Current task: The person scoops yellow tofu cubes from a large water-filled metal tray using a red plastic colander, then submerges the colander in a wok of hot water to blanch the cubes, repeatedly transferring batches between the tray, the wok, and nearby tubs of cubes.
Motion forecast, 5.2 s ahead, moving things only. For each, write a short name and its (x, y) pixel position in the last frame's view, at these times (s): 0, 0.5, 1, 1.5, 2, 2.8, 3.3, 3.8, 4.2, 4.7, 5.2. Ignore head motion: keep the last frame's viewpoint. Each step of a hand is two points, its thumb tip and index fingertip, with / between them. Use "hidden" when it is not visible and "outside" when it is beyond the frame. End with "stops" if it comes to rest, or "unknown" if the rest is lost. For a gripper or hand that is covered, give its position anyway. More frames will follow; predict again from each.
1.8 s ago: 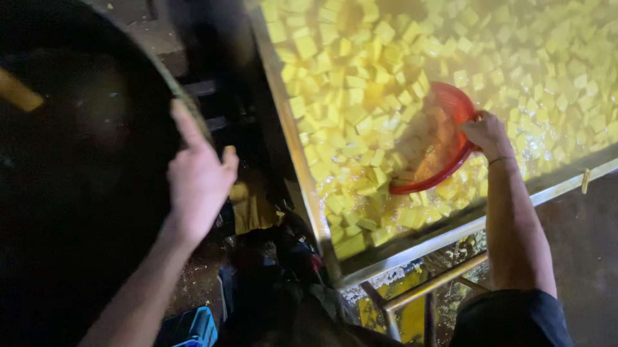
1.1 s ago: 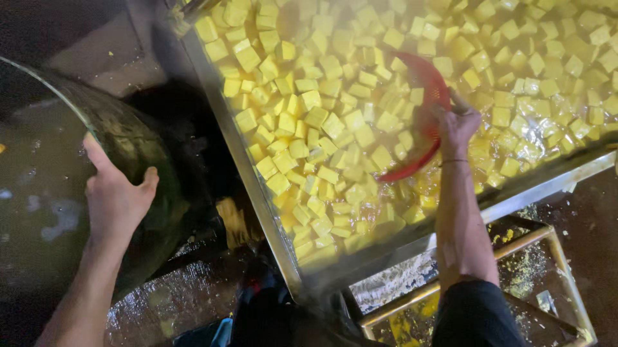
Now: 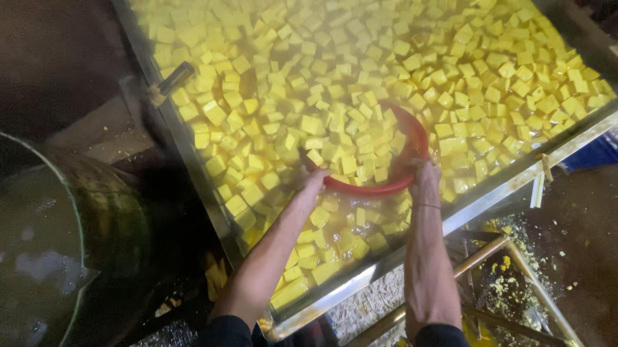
red plastic colander: (369, 152) (380, 151) (213, 145) (101, 218) (162, 224) (120, 244) (31, 184) (5, 256) stops
left hand: (333, 166)/(319, 162) (329, 194)/(317, 163) outside outside (132, 263)/(141, 246) outside outside outside outside outside outside
right hand: (410, 155)/(417, 138) (428, 186)/(443, 154) (254, 202)/(241, 166) (64, 233)/(53, 198) (60, 249)/(67, 223) (93, 260)/(97, 248) outside outside outside unknown

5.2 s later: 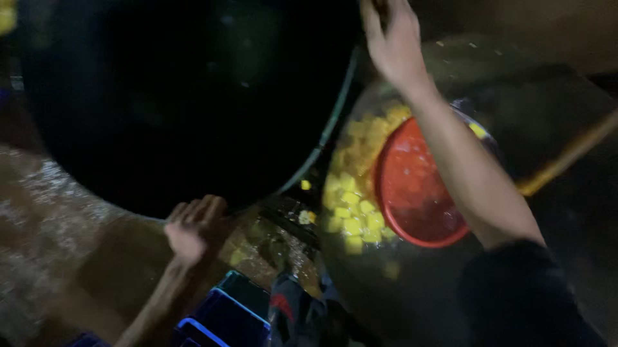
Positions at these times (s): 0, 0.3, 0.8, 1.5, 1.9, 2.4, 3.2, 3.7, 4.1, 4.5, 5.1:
red plastic colander: (425, 183) (444, 179) (476, 219) outside outside outside outside outside outside outside outside
large dark blue-green tub: (188, 82) (185, 91) (209, 102) stops
left hand: (238, 214)/(219, 203) (250, 202)/(217, 193) (354, 220)/(304, 165) outside (481, 239)/(474, 210) (474, 235)/(477, 201) (546, 293)/(533, 263) (525, 276)/(510, 246) (506, 260)/(495, 226) (509, 255)/(497, 226) outside
right hand: (381, 42)/(385, 23) (405, 221)/(415, 208) (518, 299)/(523, 266) outside outside outside outside outside outside outside outside

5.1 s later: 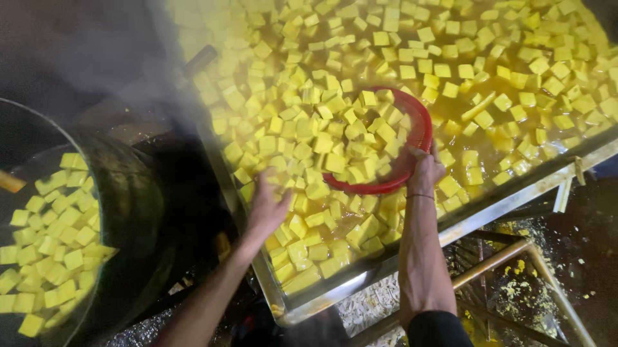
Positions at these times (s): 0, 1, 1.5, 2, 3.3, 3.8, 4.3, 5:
red plastic colander: (379, 141) (390, 144) (73, 184) (81, 233) outside (101, 120) outside (332, 26)
left hand: (290, 188)/(272, 168) (352, 191)/(339, 169) (50, 316)/(30, 264) (48, 277)/(61, 273) outside (134, 249)/(93, 216) (148, 189)/(117, 176) (119, 205)/(92, 204)
right hand: (414, 148)/(430, 133) (446, 173)/(452, 147) (205, 186)/(189, 121) (115, 191)/(113, 156) (147, 214)/(152, 179) (177, 180)/(205, 131) (413, 16)/outside (342, 54)/(325, 31)

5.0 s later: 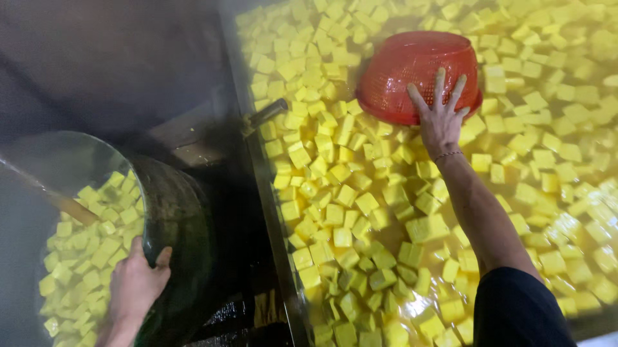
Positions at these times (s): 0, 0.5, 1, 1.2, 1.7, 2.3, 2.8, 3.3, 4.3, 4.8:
red plastic colander: (420, 79) (464, 145) (475, 216) (470, 227) (447, 220) (450, 205) (452, 196) (453, 197) (435, 235) outside
left hand: (168, 250)/(145, 244) (199, 245)/(171, 228) (213, 253)/(184, 226) (216, 253)/(185, 223) (203, 257)/(173, 244) (196, 249)/(166, 230) (195, 242)/(169, 234) (387, 237)/(364, 212) (371, 307)/(358, 262) outside
right hand: (427, 109)/(411, 84) (470, 175)/(466, 137) (448, 213)/(499, 192) (464, 215)/(489, 206) (464, 201)/(478, 195) (477, 189)/(485, 173) (490, 205)/(510, 189) (504, 214)/(518, 200) (522, 282)/(534, 238) (31, 290)/(4, 267)

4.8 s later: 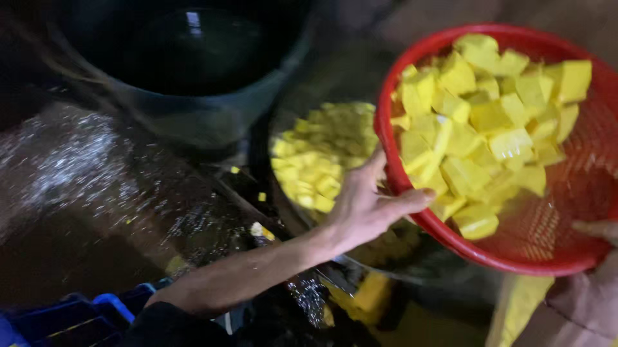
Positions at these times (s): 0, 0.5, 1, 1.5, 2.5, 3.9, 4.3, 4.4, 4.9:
red plastic colander: (507, 149) (238, 7) (257, 77) (232, 87) (468, 104) outside outside outside outside
left hand: (428, 196)/(409, 143) (186, 39)/(191, 50) (259, 74)/(258, 80) (212, 40)/(214, 66) (424, 209)/(431, 191) unknown
right hand: (552, 225)/(572, 207) (312, 5)/outside (266, 43)/(271, 51) (372, 135)/(376, 129) (437, 177)/(446, 158) outside outside outside outside

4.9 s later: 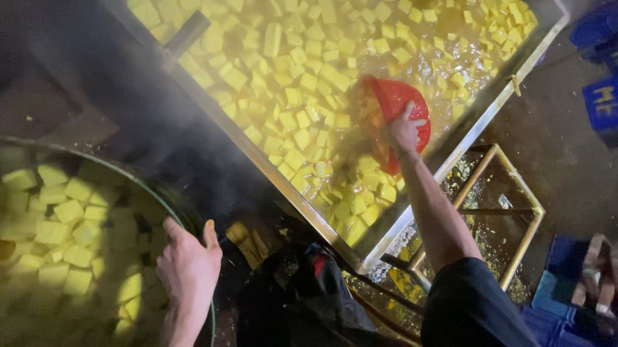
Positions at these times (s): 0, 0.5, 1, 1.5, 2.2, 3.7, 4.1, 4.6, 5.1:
red plastic colander: (394, 123) (370, 112) (360, 96) (342, 89) (356, 92) (6, 306) (62, 316) (103, 267) (41, 302)
left hand: (210, 223)/(174, 221) (184, 231)/(141, 234) (160, 237)/(124, 240) (165, 225)/(109, 221) (343, 117)/(327, 116) outside outside (95, 262)/(107, 265) outside
right hand: (375, 124)/(416, 98) (377, 90)/(386, 86) (374, 71)/(376, 56) (370, 85)/(376, 66) (388, 90)/(392, 74) (200, 154)/(205, 166) (99, 257)/(59, 230) (111, 230)/(87, 195) (192, 193)/(180, 160)

